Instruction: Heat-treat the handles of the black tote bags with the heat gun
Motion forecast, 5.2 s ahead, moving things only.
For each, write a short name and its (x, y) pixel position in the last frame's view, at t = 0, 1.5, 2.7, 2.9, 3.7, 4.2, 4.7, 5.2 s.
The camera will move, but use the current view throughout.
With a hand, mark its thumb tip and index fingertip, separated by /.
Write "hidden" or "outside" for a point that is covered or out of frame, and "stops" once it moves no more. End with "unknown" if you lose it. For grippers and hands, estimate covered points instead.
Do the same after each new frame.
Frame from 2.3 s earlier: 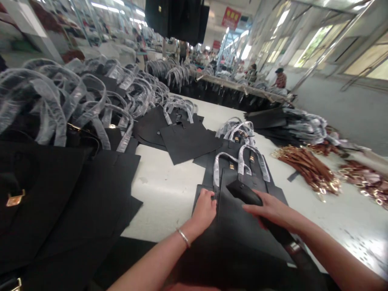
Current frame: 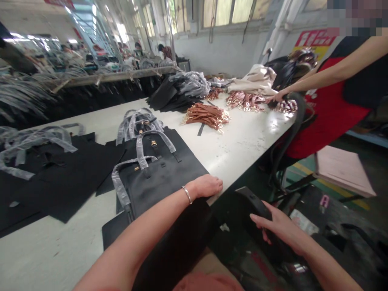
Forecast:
black heat gun with hose: (262, 212) (234, 185) (239, 199) (243, 201) (239, 198) (240, 193) (230, 195) (222, 189)
black tote panel with wrapped handle: (161, 247) (146, 227) (149, 224) (149, 227) (153, 220) (149, 220) (146, 219) (145, 220)
left hand: (219, 188)/(217, 191) (216, 194)/(214, 179) (208, 199)/(205, 199) (209, 207)/(205, 209) (204, 185)/(207, 186) (205, 183)/(207, 185) (199, 191)/(203, 184) (200, 190)/(201, 184)
right hand: (250, 212)/(250, 202) (225, 182)/(227, 184) (230, 204)/(232, 192) (234, 206)/(236, 194) (231, 204)/(231, 189) (233, 201)/(231, 195) (220, 198)/(224, 199) (215, 191)/(218, 191)

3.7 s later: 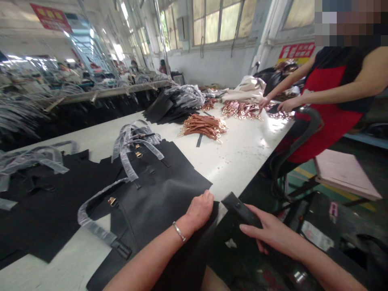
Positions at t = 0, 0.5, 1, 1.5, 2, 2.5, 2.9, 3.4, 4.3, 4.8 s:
black heat gun with hose: (247, 217) (249, 212) (238, 214) (229, 207) (249, 208) (248, 214) (254, 214) (242, 218) (235, 207) (232, 188)
black tote panel with wrapped handle: (155, 259) (149, 260) (145, 259) (144, 261) (149, 260) (148, 262) (151, 261) (148, 266) stops
black tote panel with wrapped handle: (164, 190) (164, 190) (164, 190) (164, 190) (164, 190) (164, 190) (164, 190) (164, 190) (164, 190) (157, 195)
left hand: (207, 202)/(211, 203) (209, 200)/(211, 202) (203, 210)/(206, 201) (204, 209)/(204, 201) (209, 201)/(210, 203) (215, 201)/(215, 205) (219, 200)/(219, 203) (201, 208)/(203, 200) (182, 219)/(182, 207) (156, 219)/(167, 216)
right hand: (240, 225)/(238, 206) (243, 223)/(239, 214) (228, 219)/(231, 219) (222, 211)/(224, 210) (240, 213)/(240, 200) (240, 223)/(239, 205) (246, 223)/(245, 206) (237, 227)/(239, 225) (225, 213)/(228, 211) (223, 193)/(226, 190)

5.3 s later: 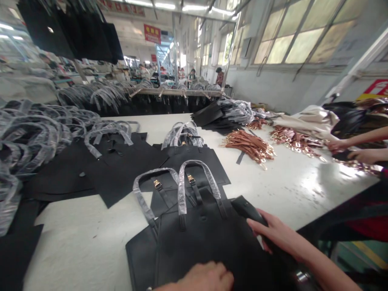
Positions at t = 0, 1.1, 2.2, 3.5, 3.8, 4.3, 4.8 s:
black heat gun with hose: (253, 216) (221, 227) (204, 223) (164, 218) (188, 191) (210, 194) (207, 184)
black tote panel with wrapped handle: hidden (216, 249) (204, 251) (203, 241) (202, 239) (206, 229) (205, 220)
right hand: (248, 220)/(248, 218) (214, 234)/(213, 231) (198, 231)/(196, 221) (155, 223)/(161, 222) (179, 195)/(186, 196) (201, 194)/(205, 196) (200, 188)/(203, 188)

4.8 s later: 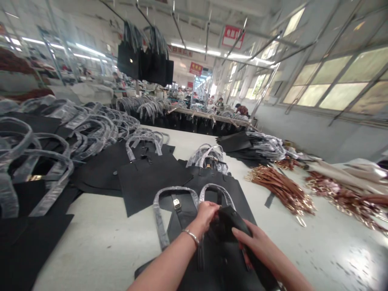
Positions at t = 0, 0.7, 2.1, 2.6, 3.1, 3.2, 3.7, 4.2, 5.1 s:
black heat gun with hose: (239, 226) (264, 256) outside outside outside outside outside outside outside
black tote panel with wrapped handle: (224, 271) outside outside outside outside outside outside outside outside
left hand: (222, 206)/(219, 209) (225, 226)/(229, 240) outside/(215, 289) (183, 273)/(179, 256) (167, 260)/(174, 258) (169, 263)/(175, 264) (173, 260)/(171, 261) (172, 242)/(172, 242) (176, 242)/(169, 244)
right hand: (232, 228)/(231, 228) (256, 265)/(255, 243) outside outside outside outside outside/(202, 290) outside/(201, 289) outside/(198, 287)

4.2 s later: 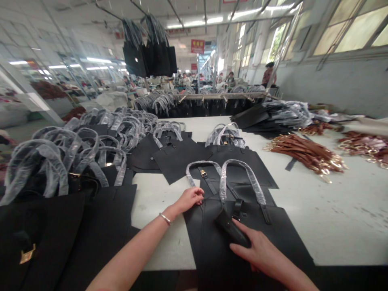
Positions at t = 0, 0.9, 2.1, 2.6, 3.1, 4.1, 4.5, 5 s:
black heat gun with hose: (234, 233) (231, 231) (232, 224) (252, 209) (322, 253) (271, 234) (257, 220) (247, 223)
black tote panel with wrapped handle: (250, 247) (248, 241) (248, 253) (244, 260) (238, 259) (229, 257) (226, 254) (222, 250)
left hand: (205, 195)/(205, 197) (208, 194)/(203, 197) (216, 217)/(217, 209) (217, 214)/(218, 202) unknown
right hand: (235, 243)/(231, 220) (235, 244)/(228, 218) (231, 227)/(223, 208) (246, 216)/(243, 196) (314, 255)/(307, 236) (262, 237)/(261, 236) (250, 223)/(246, 211) (244, 231)/(239, 216)

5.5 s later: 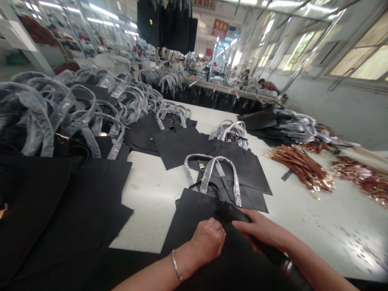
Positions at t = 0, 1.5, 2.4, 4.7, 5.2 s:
black heat gun with hose: (239, 217) (284, 225) (263, 230) hidden hidden
black tote panel with wrapped handle: (211, 242) (215, 247) (215, 241) (184, 152) (169, 137)
left hand: (224, 234)/(221, 238) (232, 245)/(232, 222) (212, 196)/(216, 187) (166, 137)/(165, 135) (171, 119)/(168, 114)
right hand: (232, 222)/(229, 218) (275, 220)/(273, 222) (262, 235)/(262, 221) unknown

